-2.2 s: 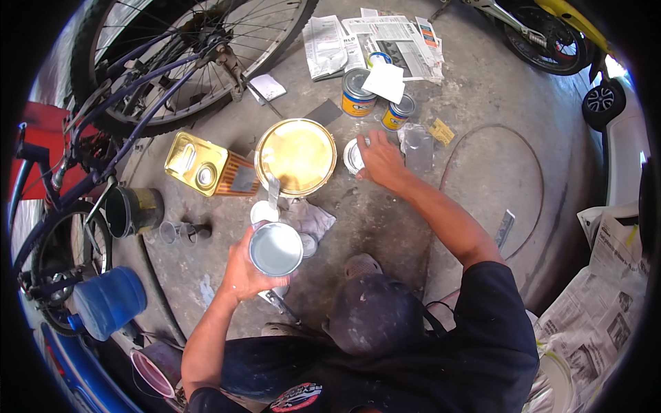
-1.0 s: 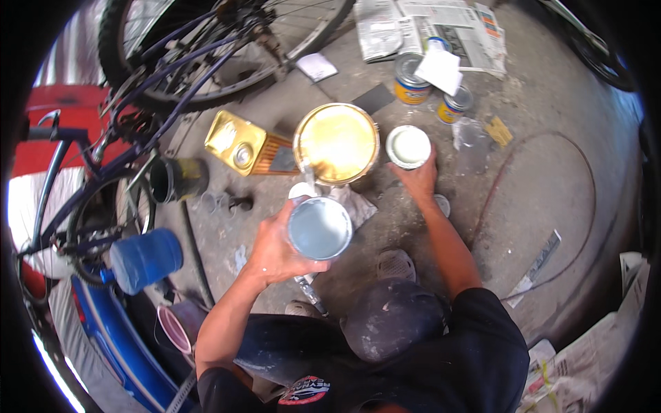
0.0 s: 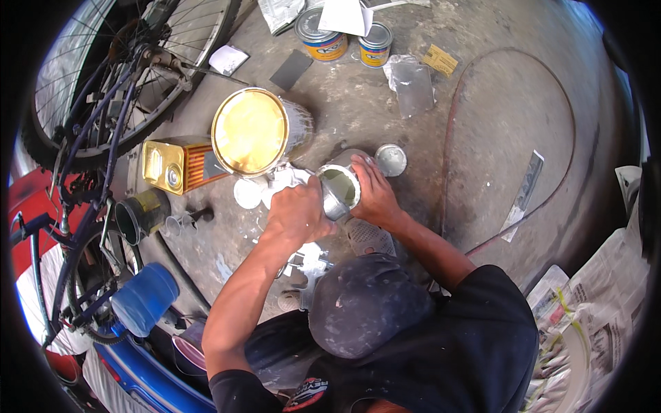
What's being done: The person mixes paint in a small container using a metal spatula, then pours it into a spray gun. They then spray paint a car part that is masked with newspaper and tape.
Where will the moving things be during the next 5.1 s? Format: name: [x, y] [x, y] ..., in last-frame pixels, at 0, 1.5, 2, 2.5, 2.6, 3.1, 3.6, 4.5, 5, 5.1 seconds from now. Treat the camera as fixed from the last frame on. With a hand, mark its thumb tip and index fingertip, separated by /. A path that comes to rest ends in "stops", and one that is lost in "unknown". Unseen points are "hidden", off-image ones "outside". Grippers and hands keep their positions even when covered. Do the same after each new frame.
spray gun with metal cup: [320, 204] [325, 193] [320, 192] [287, 226] [274, 237] [206, 299] [223, 303] [216, 287] [303, 248] [316, 244]
small white-rimmed paint can: [342, 186] [347, 180] [349, 178] [348, 167] [348, 143] [347, 110] stops
small round metal can lid: [390, 160] [390, 160] [390, 160] [390, 160] [390, 160] [390, 160] [392, 164] [347, 99] [352, 103] [352, 103]
left hand: [329, 229]/[307, 194] [328, 222]/[306, 182] [316, 222]/[302, 174] [304, 252]/[289, 192] [295, 263]/[280, 204] [229, 313]/[198, 278] [248, 312]/[213, 277] [238, 288]/[207, 269] [320, 262]/[297, 224] [332, 256]/[309, 221]
right hand: [351, 196]/[355, 163] [342, 200]/[358, 159] [341, 199]/[365, 157] [341, 190]/[369, 141] [340, 164]/[372, 118] [358, 137]/[389, 94] [403, 170]/[391, 143] [350, 108]/[372, 88] [316, 160]/[318, 146] [323, 161]/[324, 149]

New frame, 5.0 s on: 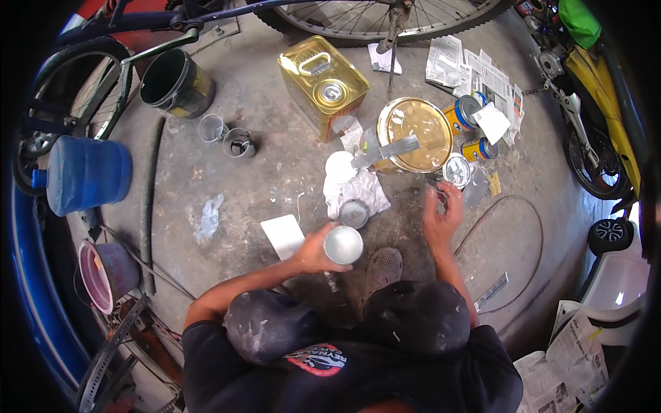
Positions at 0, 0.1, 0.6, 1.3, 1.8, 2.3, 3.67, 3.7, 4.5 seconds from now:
spray gun with metal cup: [342, 248] [351, 251] [365, 240] stops
plastic cup of white paint: [341, 167] [341, 167] [341, 167] [344, 170] [300, 197] [231, 199] [213, 230] [214, 230] [229, 221]
metal spatula: [386, 152] [386, 152] [386, 152] [385, 156] [260, 139] [162, 192] [166, 192] [167, 190] [180, 188]
gold rectangular thinner can: [323, 86] [323, 86] [323, 86] [323, 86] [323, 86] [323, 86] [254, 184] [255, 184] [266, 192]
left hand: [349, 269]/[343, 224] [357, 269]/[350, 228] [364, 260]/[359, 223] [352, 189]/[346, 155] [313, 218]/[303, 184] [257, 203]/[220, 183] [246, 224]/[213, 197] [247, 225]/[215, 197] [259, 218]/[227, 190]
right hand: [429, 191]/[438, 184] [431, 195]/[439, 189] [392, 198]/[398, 195] [365, 167]/[363, 164] [287, 170]/[301, 165] [324, 139]/[387, 101] [303, 200]/[225, 157] [304, 201]/[224, 162] [307, 221]/[213, 206]

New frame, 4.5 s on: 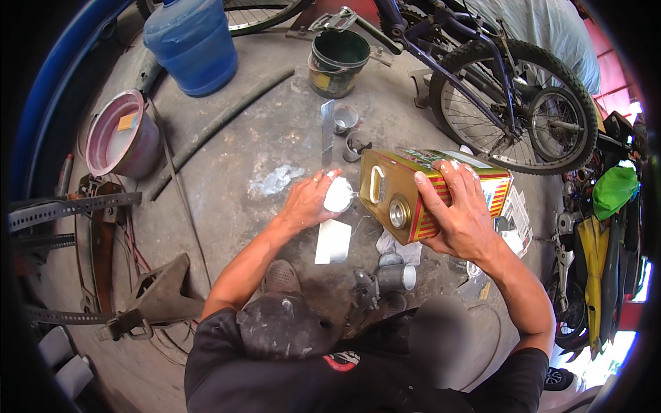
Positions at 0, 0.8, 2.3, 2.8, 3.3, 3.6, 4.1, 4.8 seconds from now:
plastic cup of white paint: [337, 194] [342, 197] [384, 198] [379, 207] [383, 201] [386, 202] [388, 203] [392, 199]
metal spatula: [327, 136] [337, 144] [366, 165] [377, 159] [416, 212] [417, 210] [414, 215] [422, 212]
gold rectangular thinner can: [429, 194] [435, 195] [440, 150] stops
left hand: [337, 210]/[338, 170] [340, 214]/[343, 175] [369, 219]/[382, 186] [369, 221]/[375, 191] [381, 220]/[377, 193] [379, 219]/[381, 197] [379, 221]/[383, 199] [364, 205]/[346, 177]
right hand: [429, 230]/[412, 175] [429, 228]/[416, 172] [427, 170]/[463, 167] [370, 173]/[375, 165] [399, 207]/[398, 204] [400, 205]/[399, 201] [398, 209]/[398, 204] [406, 204]/[406, 201]

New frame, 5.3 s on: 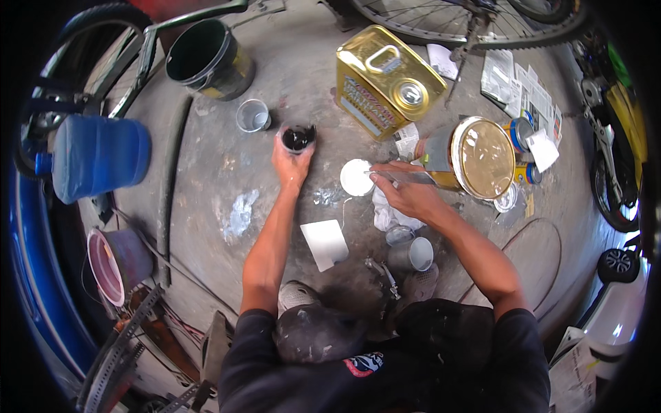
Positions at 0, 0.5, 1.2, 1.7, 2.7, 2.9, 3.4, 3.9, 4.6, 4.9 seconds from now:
metal spatula: [405, 177] [426, 152] stops
clear plastic cup of black tint: [296, 138] [325, 175] [345, 178] [347, 179] [353, 178] stops
left hand: [313, 143]/[289, 128] [297, 176]/[302, 145] [303, 171]/[317, 143] [302, 170]/[319, 141] [309, 165]/[322, 140] stops
right hand: [375, 179]/[375, 173] [396, 160]/[391, 159] [401, 160]/[396, 159] stops

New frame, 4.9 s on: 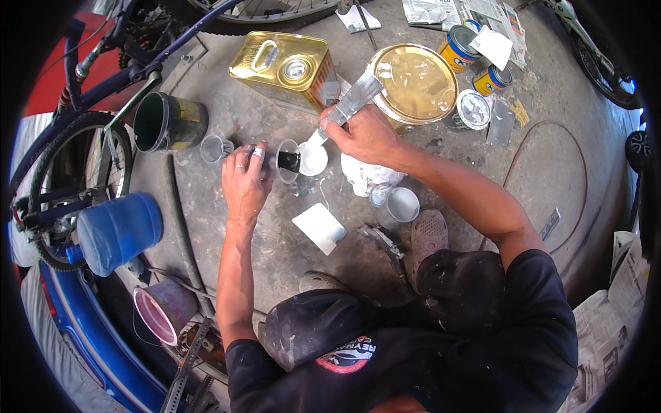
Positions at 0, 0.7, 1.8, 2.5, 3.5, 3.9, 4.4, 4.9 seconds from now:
metal spatula: [349, 105] [349, 106] [337, 142] [346, 138] [343, 131] [339, 129] [340, 127] [327, 131]
clear plastic cup of black tint: [284, 161] [285, 161] [268, 137] stops
left hand: [268, 172]/[264, 141] [267, 170]/[263, 141] [293, 136]/[268, 133] [338, 177]/[310, 153] [341, 166]/[319, 146] [341, 167]/[319, 146] [341, 168]/[320, 146] [336, 172]/[315, 147]
right hand: [325, 124]/[327, 123] [324, 123]/[328, 124] [314, 158]/[315, 150] [322, 154]/[323, 150] [320, 146]/[345, 147] [319, 145]/[341, 147] [320, 145]/[336, 143] [318, 149]/[337, 149]

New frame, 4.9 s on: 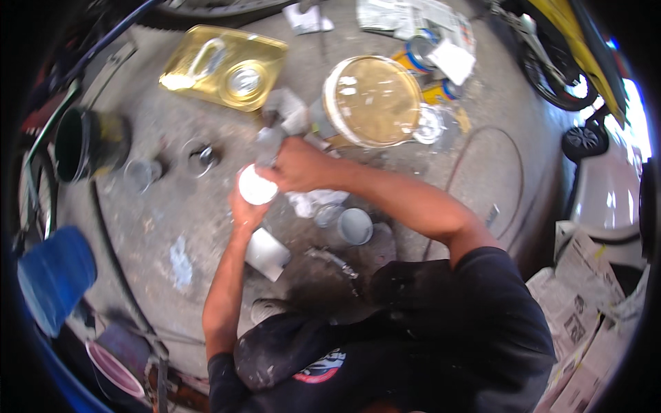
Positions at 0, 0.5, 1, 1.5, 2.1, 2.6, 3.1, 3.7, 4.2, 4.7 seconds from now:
plastic cup of white paint: [257, 185] [259, 185] [259, 184] [259, 182] [259, 184] [254, 187] [261, 188] [198, 227] [167, 281] [178, 301]
metal spatula: [268, 150] [259, 144] [274, 151] [282, 125] [270, 126] [262, 141] [237, 157] [150, 198] [123, 247] [122, 211]
gold rectangular thinner can: [226, 68] [226, 68] [226, 68] [226, 68] [226, 68] [226, 68] [226, 68] [226, 68] [218, 92] [173, 236]
left hand: [274, 191]/[250, 165] [272, 190]/[253, 170] [275, 189]/[256, 166] [280, 189]/[256, 167] [278, 192]/[252, 165] [281, 194]/[237, 168] [282, 192]/[264, 171] [236, 206]/[199, 200] [208, 240]/[168, 241] [211, 249]/[172, 242]
right hand: [259, 172]/[279, 170] [256, 168]/[276, 165] [265, 169]/[286, 164] [264, 154]/[281, 157] [258, 160]/[275, 160] [259, 162]/[274, 157] [245, 163]/[252, 162] [248, 126]/[314, 64] [219, 113]/[257, 28] [234, 238]/[122, 169]

